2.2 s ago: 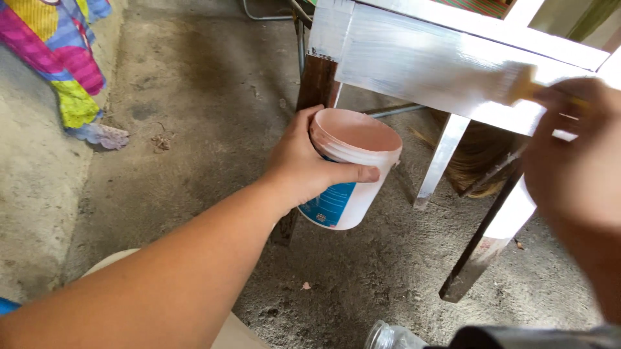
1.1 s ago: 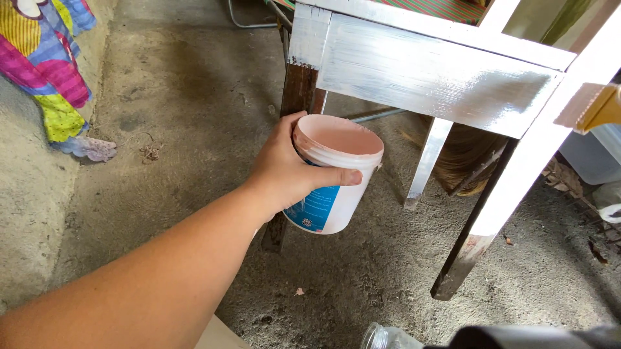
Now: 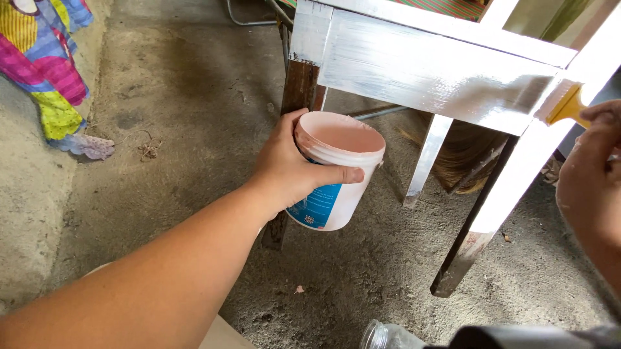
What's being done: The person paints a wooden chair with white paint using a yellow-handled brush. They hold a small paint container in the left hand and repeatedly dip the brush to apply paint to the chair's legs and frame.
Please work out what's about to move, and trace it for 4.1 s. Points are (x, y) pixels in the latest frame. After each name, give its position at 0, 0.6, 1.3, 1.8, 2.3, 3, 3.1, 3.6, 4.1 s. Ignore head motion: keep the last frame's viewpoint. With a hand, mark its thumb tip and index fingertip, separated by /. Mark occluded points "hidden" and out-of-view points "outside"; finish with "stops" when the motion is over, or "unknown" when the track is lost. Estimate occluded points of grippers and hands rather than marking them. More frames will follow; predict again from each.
white paint tub with blue label: (334, 172) (335, 171) (323, 179) (329, 171) (325, 167) (332, 171) stops
yellow-handled paintbrush: (577, 110) (575, 105) (295, 78) (329, 81) (314, 72) (381, 55) (367, 52) (362, 70) (350, 64)
left hand: (355, 181)/(305, 113) (358, 183)/(307, 113) (352, 182)/(308, 114) (357, 186)/(306, 114) (355, 182)/(302, 112) (354, 182)/(307, 120) (355, 179)/(307, 119) (358, 183)/(314, 121) (361, 182)/(316, 123)
right hand: (595, 131)/(578, 135) (589, 111)/(570, 113) (310, 84)/(304, 77) (346, 86)/(343, 87) (340, 83)/(336, 82) (396, 52)/(388, 56) (388, 58)/(379, 58) (384, 78)/(377, 70) (370, 77)/(365, 72)

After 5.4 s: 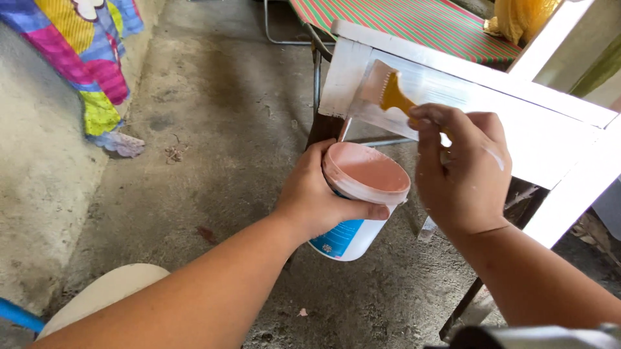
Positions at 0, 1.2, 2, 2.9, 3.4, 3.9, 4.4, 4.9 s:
yellow-handled paintbrush: (406, 105) (384, 119) (593, 165) (415, 115) (515, 126) outside (397, 128) outside
right hand: (428, 124)/(420, 114) (406, 132)/(401, 121) outside (437, 138)/(437, 122) (543, 148)/(537, 139) outside/(618, 191) (416, 146)/(413, 132) outside

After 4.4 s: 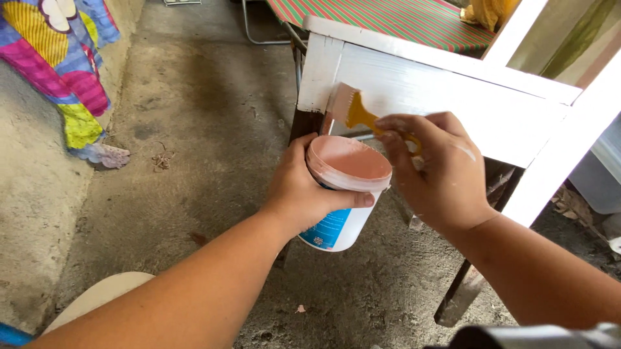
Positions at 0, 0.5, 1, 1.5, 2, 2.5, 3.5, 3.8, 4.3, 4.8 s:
white paint tub with blue label: (343, 194) (341, 193) (339, 198) (337, 204) (333, 205) (331, 201) (338, 194) stops
yellow-handled paintbrush: (372, 120) (592, 182) (359, 130) (433, 46) (418, 77) (295, 16) (267, 60) (262, 71) (270, 51) (263, 94)
left hand: (367, 204)/(318, 138) (365, 204)/(312, 136) (361, 209)/(319, 143) (354, 220)/(315, 149) (353, 224)/(315, 149) (349, 219)/(310, 155) (359, 208)/(312, 150) (358, 205)/(313, 150) (359, 207)/(313, 151) (357, 200)/(310, 148)
right hand: (390, 136)/(387, 123) outside/(614, 197) (376, 156)/(378, 130) (498, 34)/(475, 46) (485, 38)/(456, 57) outside/(304, 6) (265, 75)/(266, 54) (262, 78)/(267, 63) (266, 63)/(270, 51) (267, 93)/(271, 84)

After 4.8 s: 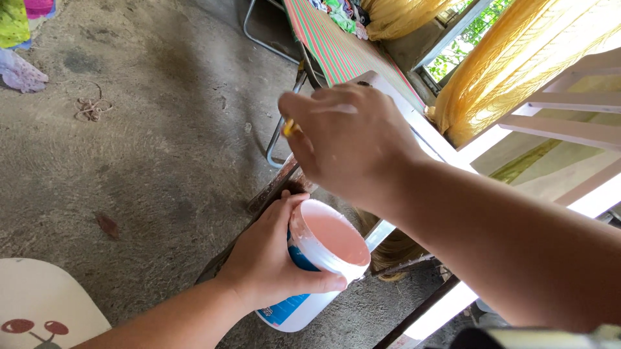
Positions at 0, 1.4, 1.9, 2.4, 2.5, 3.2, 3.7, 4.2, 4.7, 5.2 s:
white paint tub with blue label: (315, 266) (311, 262) (310, 264) (307, 268) (308, 268) (291, 284) (289, 303) (303, 301) (300, 313) (303, 300)
yellow-handled paintbrush: (289, 127) (234, 97) (269, 120) (322, 160) (324, 160) (365, 196) (372, 214) (383, 208) (359, 178) (357, 184)
left hand: (336, 284)/(301, 194) (334, 281)/(294, 188) (333, 284)/(300, 193) (332, 288)/(296, 190) (330, 290)/(296, 191) (313, 314)/(286, 209) (310, 337)/(291, 226) (321, 340)/(295, 221) (319, 347)/(297, 232) (323, 331)/(297, 222)
right hand: (293, 128)/(304, 121) (241, 115)/(258, 104) (260, 134)/(283, 128) (324, 180)/(329, 168) (324, 182)/(331, 172) (355, 229)/(364, 214) (360, 243)/(371, 228) (374, 235)/(384, 218) (361, 209)/(374, 191) (354, 218)/(367, 200)

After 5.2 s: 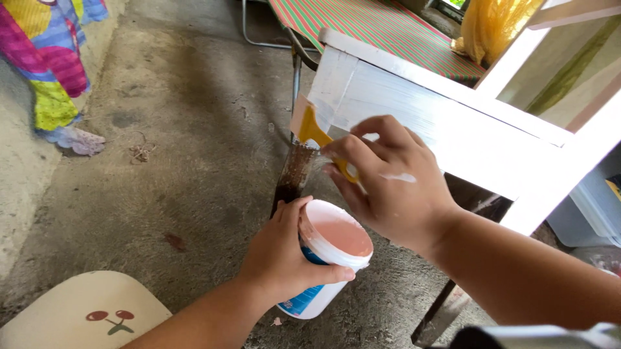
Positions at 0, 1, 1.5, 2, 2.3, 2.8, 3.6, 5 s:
white paint tub with blue label: (325, 259) (322, 259) (316, 264) (318, 261) (314, 259) (323, 250) (330, 247) (330, 248)
yellow-handled paintbrush: (325, 142) (463, 189) (618, 283) outside (600, 305) (553, 250) (561, 274) (542, 239)
left hand: (347, 278)/(304, 196) (344, 274)/(303, 195) (340, 275)/(284, 188) (341, 269)/(315, 212) (339, 265)/(315, 206) (348, 258)/(321, 199) (354, 252)/(327, 200) (357, 253)/(325, 197)
right hand: (334, 172)/(337, 153) (476, 227)/(478, 207) outside outside outside/(620, 324) (583, 271)/(575, 264) (594, 294)/(589, 292) (570, 258)/(565, 260)

